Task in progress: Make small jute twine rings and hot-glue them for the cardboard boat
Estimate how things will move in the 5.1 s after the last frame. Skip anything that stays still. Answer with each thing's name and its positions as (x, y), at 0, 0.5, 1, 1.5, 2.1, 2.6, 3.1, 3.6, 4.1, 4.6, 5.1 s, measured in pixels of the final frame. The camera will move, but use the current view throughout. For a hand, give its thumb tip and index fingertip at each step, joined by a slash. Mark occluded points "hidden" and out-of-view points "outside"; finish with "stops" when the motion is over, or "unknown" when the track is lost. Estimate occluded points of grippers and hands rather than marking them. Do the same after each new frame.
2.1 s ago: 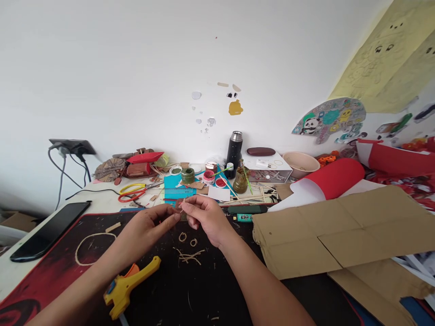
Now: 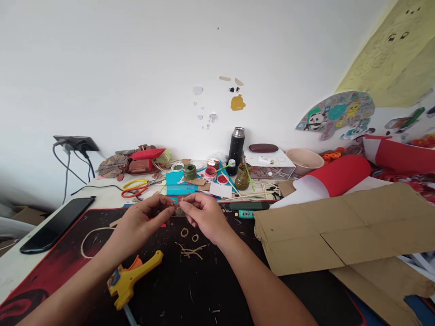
short jute twine piece: (177, 205) (176, 206) (171, 215) (173, 220) (169, 219) stops
left hand: (176, 207)/(173, 212) (176, 206)/(170, 215) (168, 214)/(170, 215) (155, 228)/(172, 224) (168, 222)/(167, 225) (168, 219)/(168, 219) (164, 223)/(168, 222) (159, 226)/(168, 229) (162, 227)/(169, 228) (169, 223)/(172, 222) (170, 221)/(168, 226)
right hand: (176, 202)/(180, 205) (176, 202)/(180, 205) (167, 217)/(174, 221) (165, 229)/(170, 229) (170, 221)/(170, 225) (172, 221)/(173, 224) (173, 225)/(174, 228) (172, 225)/(172, 228) (172, 226)/(171, 230) (169, 221)/(173, 226) (168, 223)/(173, 229)

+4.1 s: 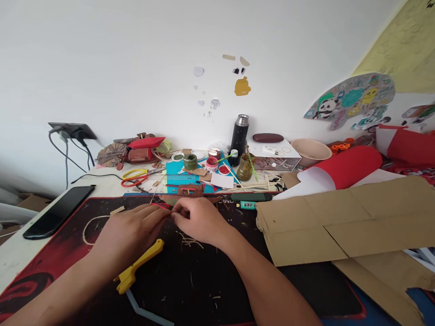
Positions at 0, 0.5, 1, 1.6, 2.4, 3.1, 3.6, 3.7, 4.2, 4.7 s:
short jute twine piece: (171, 213) (169, 211) (169, 211) (168, 209) (170, 211) (178, 198) (178, 197) (178, 197) (177, 198) (168, 209)
left hand: (162, 217)/(169, 218) (169, 213)/(172, 212) (170, 212)/(168, 216) (168, 208)/(163, 216) (174, 210)/(167, 218) (193, 225)/(188, 229) (198, 227)/(193, 230) (198, 227)/(194, 230) (171, 206)/(163, 212) (172, 208)/(163, 217)
right hand: (172, 216)/(172, 220) (169, 211)/(173, 217) (168, 213)/(173, 219) (167, 209)/(170, 211) (172, 210)/(174, 215) (178, 197)/(180, 201) (178, 197)/(179, 201) (178, 197)/(179, 201) (177, 197)/(178, 201) (169, 211)/(167, 211)

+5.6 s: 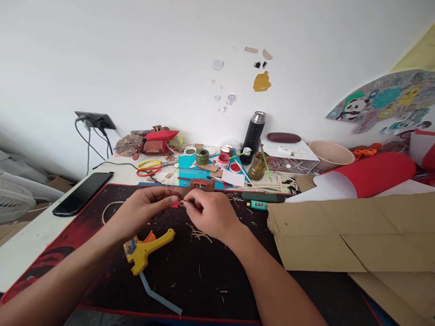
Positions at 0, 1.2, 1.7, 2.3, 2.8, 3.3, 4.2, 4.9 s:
short jute twine piece: (181, 202) (179, 202) (178, 201) (178, 203) (159, 196) (113, 203) (58, 204) (133, 174)
yellow hot glue gun: (143, 251) (143, 251) (143, 251) (143, 251) (143, 251) (142, 251) (135, 229) (176, 185)
left hand: (181, 198)/(180, 201) (177, 203)/(177, 205) (173, 203)/(173, 204) (179, 202)/(175, 206) (163, 197)/(155, 199) (115, 204)/(109, 203) (68, 207)/(49, 209) (134, 175)/(130, 175)
right hand: (185, 203)/(184, 206) (184, 203)/(180, 206) (182, 200)/(180, 201) (181, 202)/(179, 206) (182, 202)/(180, 207) (145, 250)/(151, 233) (136, 237)/(141, 228) (158, 187)/(165, 198)

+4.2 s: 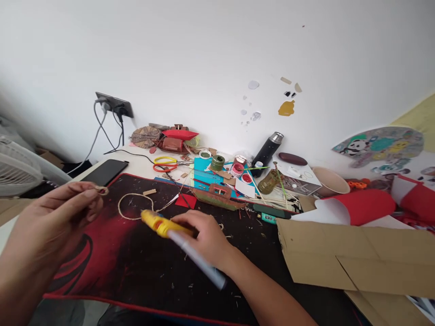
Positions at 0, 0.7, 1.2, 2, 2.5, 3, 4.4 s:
short jute twine piece: (103, 191) (169, 172) (176, 182) (179, 187) stops
yellow hot glue gun: (163, 225) (211, 189) (209, 195) (210, 196) (212, 196) stops
left hand: (112, 196)/(93, 195) (172, 174)/(165, 172) (179, 184)/(172, 183) (181, 187)/(175, 188) (181, 190)/(176, 191) stops
right hand: (167, 234)/(168, 225) (201, 191)/(197, 201) (204, 200)/(194, 208) (201, 200)/(199, 216) (204, 198)/(211, 224) stops

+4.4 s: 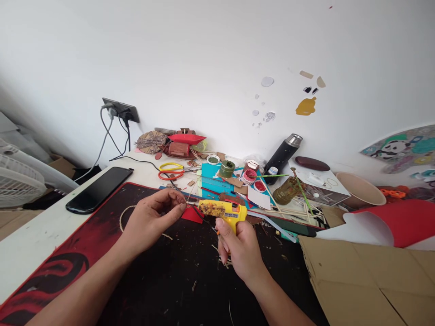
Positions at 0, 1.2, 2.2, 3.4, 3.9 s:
short jute twine piece: (188, 204) (188, 204) (180, 197) (200, 225) (201, 226)
yellow hot glue gun: (226, 214) (226, 213) (175, 269) stops
left hand: (189, 205)/(184, 207) (190, 206)/(183, 207) (183, 197)/(174, 199) (203, 229)/(196, 230) (203, 229)/(196, 231)
right hand: (216, 216)/(226, 247) (215, 214)/(223, 241) (181, 270)/(176, 256) (204, 226)/(201, 225) (205, 224)/(201, 229)

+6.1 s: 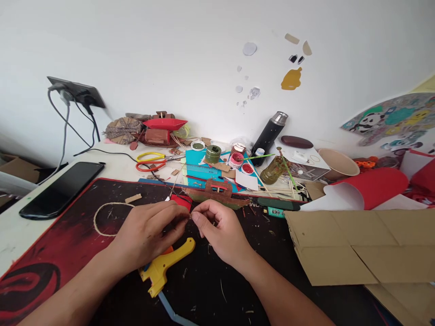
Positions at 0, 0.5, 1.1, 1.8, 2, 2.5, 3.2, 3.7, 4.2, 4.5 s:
short jute twine piece: (190, 216) (190, 213) (187, 216) (189, 218) (189, 217) (190, 218) (188, 216) (189, 217) (205, 213) (235, 228)
left hand: (184, 216)/(187, 220) (184, 214)/(185, 218) (185, 215)/(185, 221) (188, 214)/(188, 221) (188, 213)/(190, 215) (188, 217)/(187, 222) (188, 213)/(185, 220) (189, 214)/(189, 221) (175, 199)/(177, 197) (176, 201)/(177, 198)
right hand: (191, 214)/(191, 219) (194, 212)/(190, 215) (192, 217)/(189, 217) (195, 216)/(192, 220) (195, 215)/(193, 218) (194, 217)/(191, 220) (192, 217)/(189, 216) (194, 217)/(192, 219) (211, 211)/(210, 216) (241, 225)/(239, 230)

